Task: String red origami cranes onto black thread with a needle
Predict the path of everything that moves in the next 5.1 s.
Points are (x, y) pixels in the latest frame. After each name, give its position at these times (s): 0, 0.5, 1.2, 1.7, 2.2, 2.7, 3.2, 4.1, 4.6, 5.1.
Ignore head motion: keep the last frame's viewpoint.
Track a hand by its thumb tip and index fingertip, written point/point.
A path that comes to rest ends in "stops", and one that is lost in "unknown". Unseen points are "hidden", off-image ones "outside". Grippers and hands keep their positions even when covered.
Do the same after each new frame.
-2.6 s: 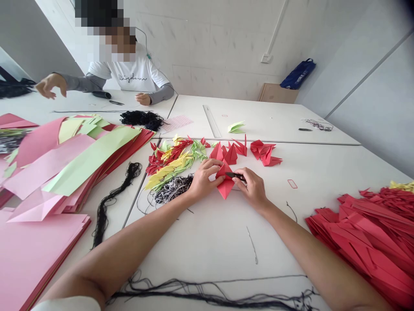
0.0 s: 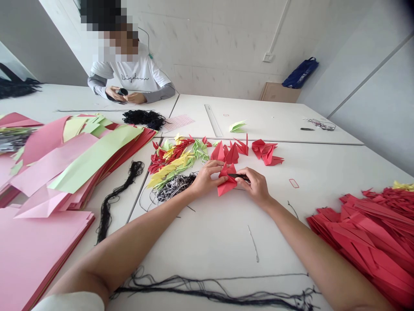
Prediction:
black thread snips: (237, 176) (238, 176) (238, 177) (238, 177) (238, 177) (238, 177) (239, 176) (241, 175) (240, 176) (258, 167)
black thread with needle: (292, 209) (292, 209) (292, 209) (292, 209) (292, 209) (292, 209) (292, 209) (292, 209) (292, 209) (251, 201)
right hand: (237, 177)/(237, 177) (236, 178)/(237, 176) (237, 178)/(237, 177) (237, 178)/(238, 178) (237, 178)/(238, 177) (237, 178)/(237, 177) (238, 178)/(238, 177) (239, 177)/(239, 175) (238, 177)/(238, 177) (254, 166)/(252, 165)

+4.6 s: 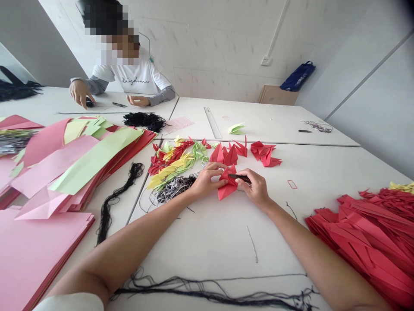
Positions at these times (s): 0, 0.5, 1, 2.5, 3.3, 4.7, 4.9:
red origami crane: (227, 184) (229, 184) (228, 180) (227, 183) (227, 183) (230, 171) (235, 161)
red origami crane: (217, 154) (217, 154) (217, 154) (217, 154) (217, 154) (214, 143) (216, 149)
black thread snips: (239, 177) (256, 168) (382, 90) (264, 186) (272, 189) stops
black thread with needle: (291, 210) (250, 202) (302, 130) (241, 193) (241, 202) (234, 193) (245, 188)
left hand: (228, 180)/(230, 179) (228, 182)/(227, 183) (227, 182)/(225, 184) (205, 178)/(212, 178) (224, 176)/(221, 179) (212, 147)/(209, 154) (215, 151)/(213, 157)
right hand: (237, 179)/(237, 178) (252, 167)/(251, 167) (395, 87)/(369, 107) (262, 184)/(265, 187) (230, 178)/(226, 174) (233, 176)/(229, 178) (241, 161)/(237, 164)

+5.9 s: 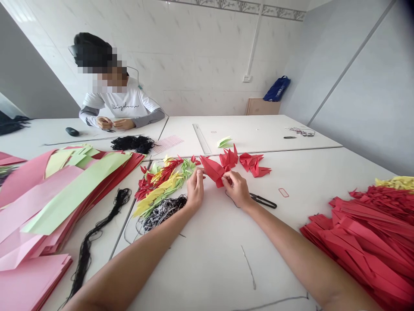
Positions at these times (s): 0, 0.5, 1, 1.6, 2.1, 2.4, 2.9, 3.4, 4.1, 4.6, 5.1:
red origami crane: (221, 179) (220, 179) (218, 181) (218, 189) (218, 191) (218, 191) (218, 190) (218, 190) (224, 200) (211, 179) (211, 178)
red origami crane: (212, 168) (215, 174) (214, 174) (211, 178) (211, 179) (212, 179) (218, 174) (218, 175) (221, 177) (222, 169) (222, 169)
black thread with needle: (230, 198) (233, 199) (233, 199) (231, 199) (231, 199) (232, 200) (234, 203) (235, 204) (235, 205) (229, 201) (228, 201)
left hand: (201, 169)/(206, 175) (215, 180)/(215, 177) (217, 182)/(219, 179) (215, 180)/(217, 176) (215, 180)/(219, 180) (216, 181)/(218, 182) (217, 180)/(218, 183) (219, 181)/(216, 188) (218, 187)/(219, 188) (214, 179)/(215, 180) (215, 179)/(216, 178)
right hand: (224, 178)/(224, 182) (227, 176)/(225, 179) (229, 178)/(227, 169) (225, 183)/(223, 173) (223, 186)/(222, 177) (221, 188)/(221, 178) (222, 189)/(221, 184) (222, 189)/(223, 185) (223, 186)/(222, 187) (221, 185)/(223, 186) (223, 181)/(225, 185)

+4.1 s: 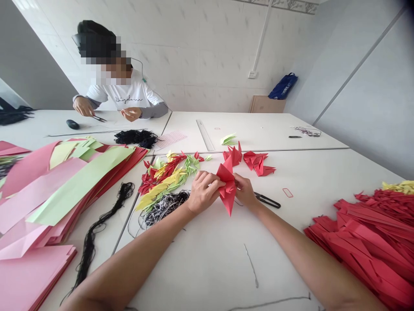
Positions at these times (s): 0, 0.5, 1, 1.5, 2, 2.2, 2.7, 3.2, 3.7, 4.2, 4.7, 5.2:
red origami crane: (228, 198) (215, 176) (215, 175) (215, 176) (212, 174) (209, 172) (209, 171) (212, 172) (225, 189) (212, 173) (208, 171) (208, 170)
red origami crane: (226, 175) (226, 167) (226, 167) (227, 166) (227, 165) (228, 165) (228, 165) (224, 169) (224, 169) (228, 165) stops
black thread with needle: (238, 203) (232, 198) (232, 199) (233, 199) (232, 199) (232, 196) (232, 197) (232, 198) (235, 201) (229, 196) stops
left hand: (223, 184)/(223, 185) (219, 176)/(219, 177) (220, 176)/(221, 175) (219, 177)/(221, 177) (216, 174)/(218, 173) (213, 174)/(216, 169) (212, 173)/(215, 168) (217, 174)/(217, 177) (219, 179)/(222, 180) (213, 173)/(214, 171) (210, 171)/(213, 168) (210, 171)/(213, 168)
right hand: (227, 184)/(225, 184) (225, 183)/(227, 183) (227, 179)/(229, 183) (228, 177)/(229, 181) (228, 178)/(226, 177) (226, 180)/(222, 174) (225, 183)/(220, 173) (224, 181)/(220, 177) (224, 182)/(222, 182) (227, 178)/(223, 175) (224, 182)/(219, 173) (224, 183)/(218, 173)

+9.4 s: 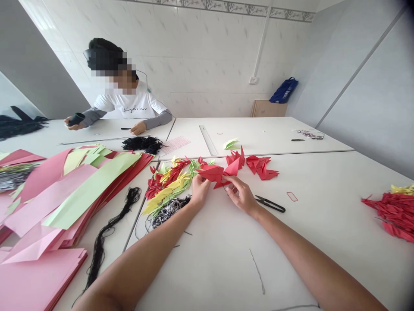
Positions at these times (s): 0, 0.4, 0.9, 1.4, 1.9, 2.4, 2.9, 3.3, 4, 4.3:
red origami crane: (212, 175) (212, 175) (223, 185) (227, 189) (231, 194) (224, 184) (226, 189) stops
black thread snips: (270, 204) (270, 204) (270, 204) (270, 204) (263, 190) (232, 183) (234, 185) stops
black thread with needle: (232, 197) (232, 196) (237, 198) (239, 199) stops
left hand: (214, 176)/(217, 176) (214, 177)/(217, 173) (221, 179)/(220, 183) (224, 182)/(221, 186) (228, 186)/(224, 190) (220, 181)/(216, 186) (222, 183)/(219, 188) stops
right hand: (227, 188)/(222, 178) (228, 187)/(223, 178) (253, 165)/(251, 159) (269, 180)/(267, 177) (266, 193)/(262, 189) (234, 184)/(234, 182) (237, 187)/(235, 183) stops

